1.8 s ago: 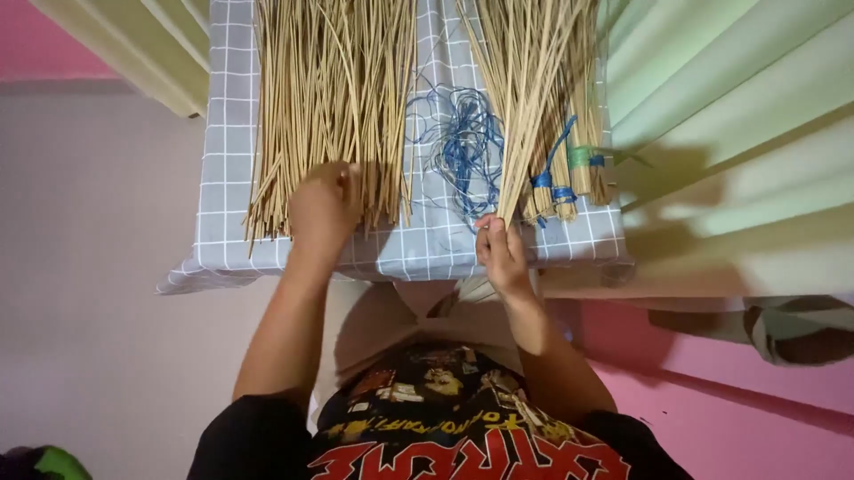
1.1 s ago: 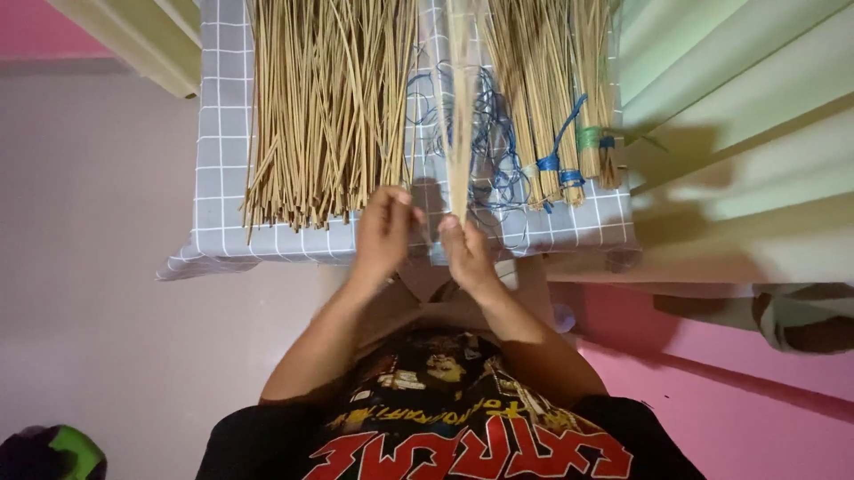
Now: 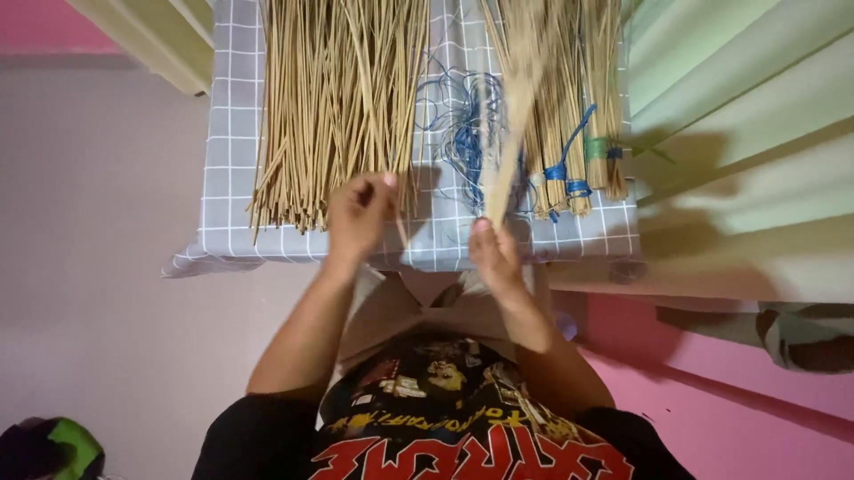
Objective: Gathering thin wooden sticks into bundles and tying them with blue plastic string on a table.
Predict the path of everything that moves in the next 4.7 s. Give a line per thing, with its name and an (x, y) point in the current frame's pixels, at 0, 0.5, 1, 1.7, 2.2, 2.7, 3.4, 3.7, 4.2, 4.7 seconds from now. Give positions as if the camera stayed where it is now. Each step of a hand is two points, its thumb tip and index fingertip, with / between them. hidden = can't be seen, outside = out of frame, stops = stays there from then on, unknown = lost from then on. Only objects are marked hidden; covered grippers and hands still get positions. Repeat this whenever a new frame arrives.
small bunch of thin wooden sticks: (518, 96) (563, 103) (465, 107) (488, 107) (517, 105) (554, 100) (455, 107) (470, 104) (607, 110) (594, 113)
left hand: (389, 181)/(396, 191) (352, 142)/(347, 142) (425, 216)/(432, 221) (433, 215)/(438, 205) (388, 192)/(397, 200) (379, 157)/(381, 157) (446, 231)/(445, 218) (437, 221)/(442, 224) (352, 134)/(347, 134) (355, 111)/(342, 118)
right hand: (484, 216)/(472, 235) (516, 217)/(497, 231) (455, 230)/(439, 251) (473, 222)/(451, 243) (484, 223)/(466, 244) (509, 221)/(489, 236) (453, 229)/(448, 266) (454, 230)/(448, 262) (535, 217)/(510, 233) (526, 220)/(499, 237)

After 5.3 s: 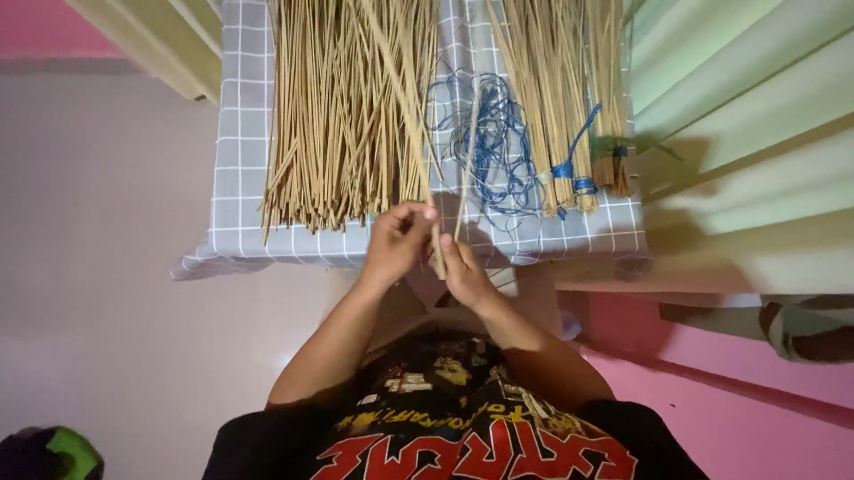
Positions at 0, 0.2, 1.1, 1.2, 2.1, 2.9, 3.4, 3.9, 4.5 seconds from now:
small bunch of thin wooden sticks: (475, 113) (480, 99) (426, 113) (436, 99) hidden hidden hidden hidden hidden
thick bundle of wooden sticks: (530, 104) (530, 104) (530, 104) (530, 104) (530, 104) (530, 104) (530, 104) (530, 102) (591, 79)
single thin wooden stick: (410, 120) (349, 118) (383, 124) (361, 126) hidden hidden hidden hidden hidden
left hand: (431, 213)/(435, 213) (371, 196)/(378, 196) (398, 215)/(396, 209) (383, 211)/(382, 204) (317, 147)/(314, 156) (353, 230)/(358, 230) (364, 234)/(369, 230) (362, 238)/(366, 234) (362, 242)/(365, 240)
right hand: (450, 229)/(438, 269) (466, 205)/(450, 235) (437, 214)/(434, 226) (442, 184)/(442, 202) (499, 252)/(499, 256) (589, 174)/(597, 175) (542, 198)/(557, 184) (531, 187)/(548, 185) (618, 137)/(591, 150)

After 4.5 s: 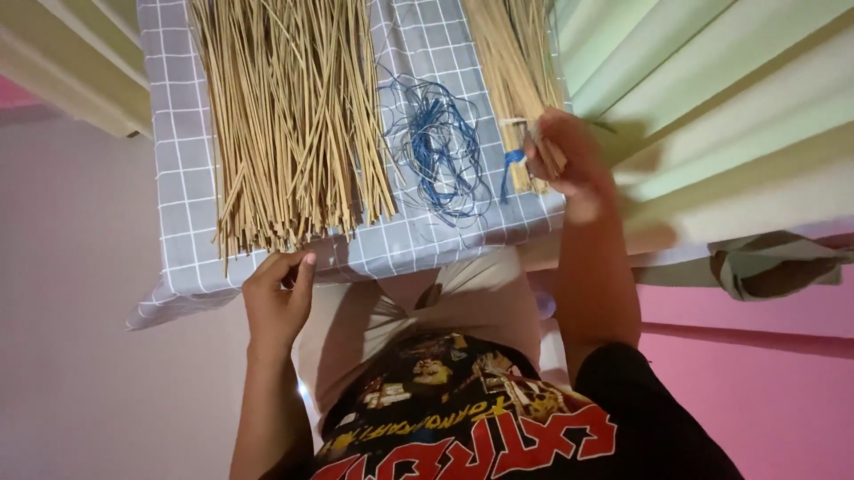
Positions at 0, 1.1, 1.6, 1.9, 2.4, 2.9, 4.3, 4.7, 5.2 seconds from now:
thick bundle of wooden sticks: (507, 64) (398, 109) (372, 114) (185, 258) (137, 253) (167, 247) (126, 290) (193, 195) (383, 109)
white binding string: (515, 121) (424, 199) (456, 243) (404, 267) (332, 221) (388, 269) hidden hidden hidden
left hand: (309, 257)/(312, 255) (396, 196)/(374, 170) (319, 203)/(297, 167) (275, 244)/(299, 270) (157, 217)/(201, 252) (225, 223)/(264, 260) (165, 256)/(201, 288) (281, 194)/(294, 241) (394, 196)/(386, 176)
right hand: (545, 116)/(522, 133) (407, 212)/(449, 131) (438, 259)/(435, 200) (409, 289)/(384, 243) (554, 162)/(545, 175) (384, 270)/(359, 221) (466, 83)/(469, 85) (461, 211)/(437, 246) (408, 216)/(400, 221)

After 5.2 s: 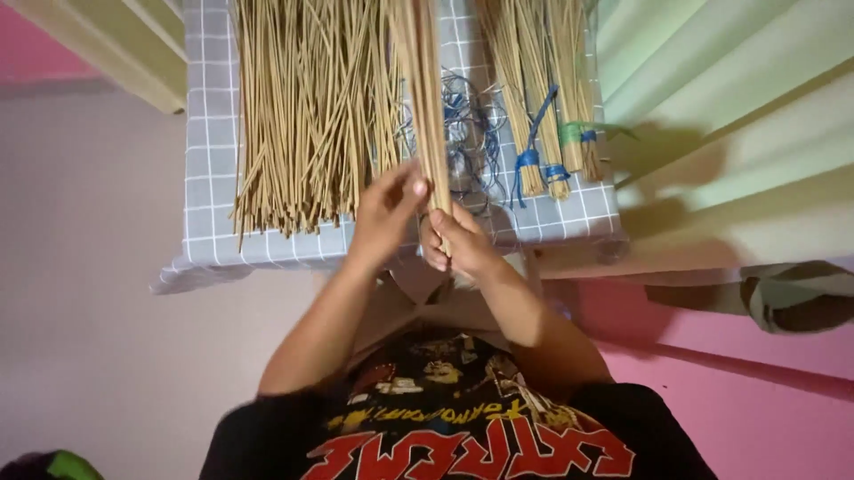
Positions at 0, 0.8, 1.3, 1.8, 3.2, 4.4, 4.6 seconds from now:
thick bundle of wooden sticks: (424, 100) (458, 107) (509, 79) (461, 79) (474, 109) (558, 97) (555, 97)
left hand: (426, 186)/(419, 166) (427, 217)/(428, 209) (342, 157)/(344, 159) (440, 231)/(439, 215) (440, 241)/(435, 220) (220, 155)/(222, 153) (224, 154)/(230, 156)
right hand: (436, 208)/(427, 212) (434, 202)/(429, 199) (477, 184)/(472, 196) (445, 200)/(444, 203) (440, 211)/(446, 204) (496, 207)/(502, 196) (496, 208)/(501, 196)

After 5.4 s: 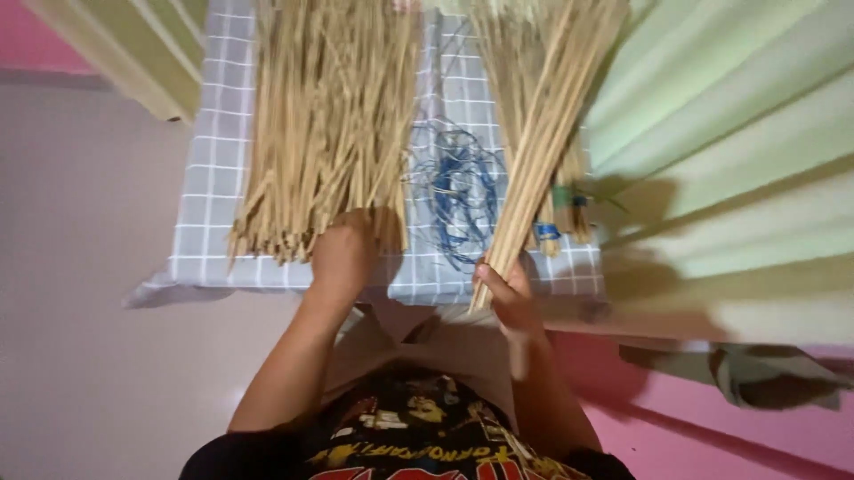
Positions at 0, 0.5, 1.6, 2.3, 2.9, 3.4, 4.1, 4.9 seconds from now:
thick bundle of wooden sticks: (542, 153) (532, 154) (476, 154) (507, 155) (507, 161) (528, 172) (499, 174) (537, 184)
left hand: (365, 233)/(356, 233) (346, 213)/(339, 222) (435, 290)/(437, 283) (379, 232)/(381, 232) (446, 292)/(449, 287) (375, 208)/(354, 194) (406, 255)/(413, 249) (372, 191)/(368, 184)
right hand: (479, 268)/(485, 259) (479, 267)/(484, 257) (438, 264)/(442, 258) (457, 256)/(466, 254) (448, 264)/(457, 258) (468, 257)/(475, 252) (433, 270)/(448, 269) (466, 275)/(479, 273)

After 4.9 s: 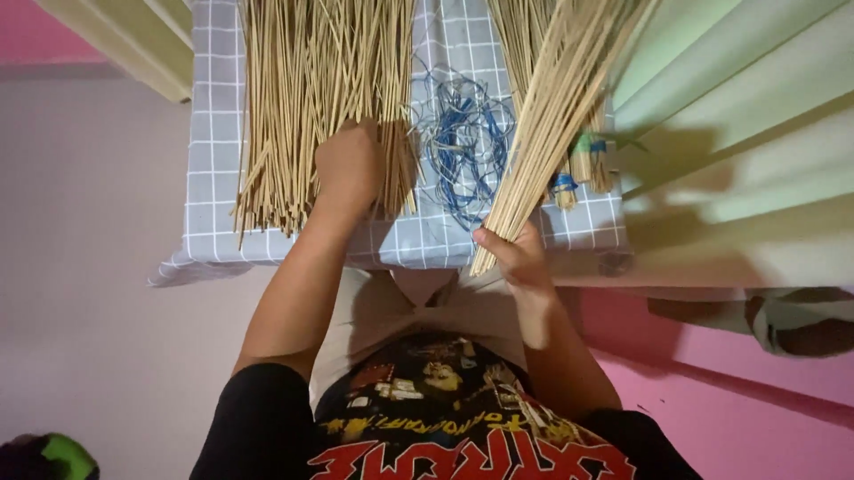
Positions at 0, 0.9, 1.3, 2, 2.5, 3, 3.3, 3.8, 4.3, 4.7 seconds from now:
thick bundle of wooden sticks: (550, 127) (472, 87) (475, 97) (527, 106) (507, 117) (524, 99) (470, 111) (509, 89) (457, 125) (462, 126)
left hand: (370, 146)/(366, 139) (434, 246)/(438, 225) (415, 243)/(418, 223) (364, 192)/(359, 189) (417, 247)/(422, 236) (385, 199)/(377, 196) (428, 258)/(428, 242) (355, 181)/(351, 182) (424, 254)/(427, 241) (395, 231)/(399, 220)
right hand: (473, 232)/(487, 229) (426, 226)/(437, 226) (428, 227)/(441, 223) (473, 233)/(485, 229) (450, 231)/(459, 225) (465, 228)/(470, 228) (430, 223)/(434, 219) (455, 212)/(460, 205) (426, 232)/(434, 239) (444, 228)/(449, 237)

